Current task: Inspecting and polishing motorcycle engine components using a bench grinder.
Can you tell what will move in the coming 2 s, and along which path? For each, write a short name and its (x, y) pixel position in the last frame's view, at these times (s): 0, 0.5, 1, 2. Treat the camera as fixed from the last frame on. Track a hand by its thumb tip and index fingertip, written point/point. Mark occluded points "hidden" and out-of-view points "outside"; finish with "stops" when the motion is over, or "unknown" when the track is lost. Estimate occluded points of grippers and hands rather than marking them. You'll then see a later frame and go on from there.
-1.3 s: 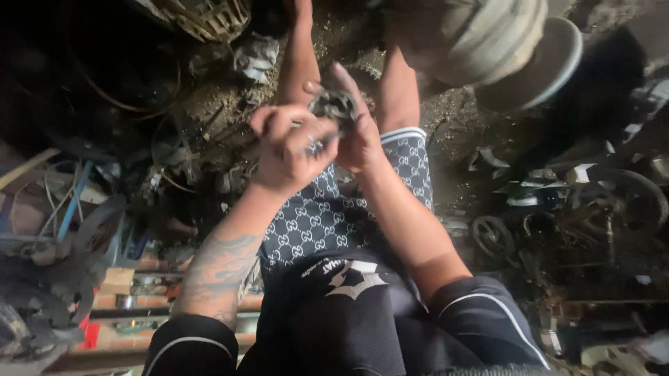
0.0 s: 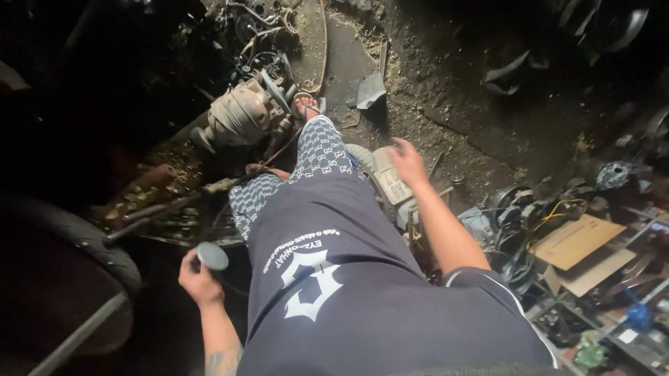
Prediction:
round gray metal engine part: (211, 257) (248, 262) (306, 272) outside
left hand: (211, 256)/(206, 252) (240, 257)/(240, 251) (308, 263)/(311, 259) outside
right hand: (382, 145)/(387, 134) (413, 146)/(417, 139) (461, 49)/(467, 37) outside

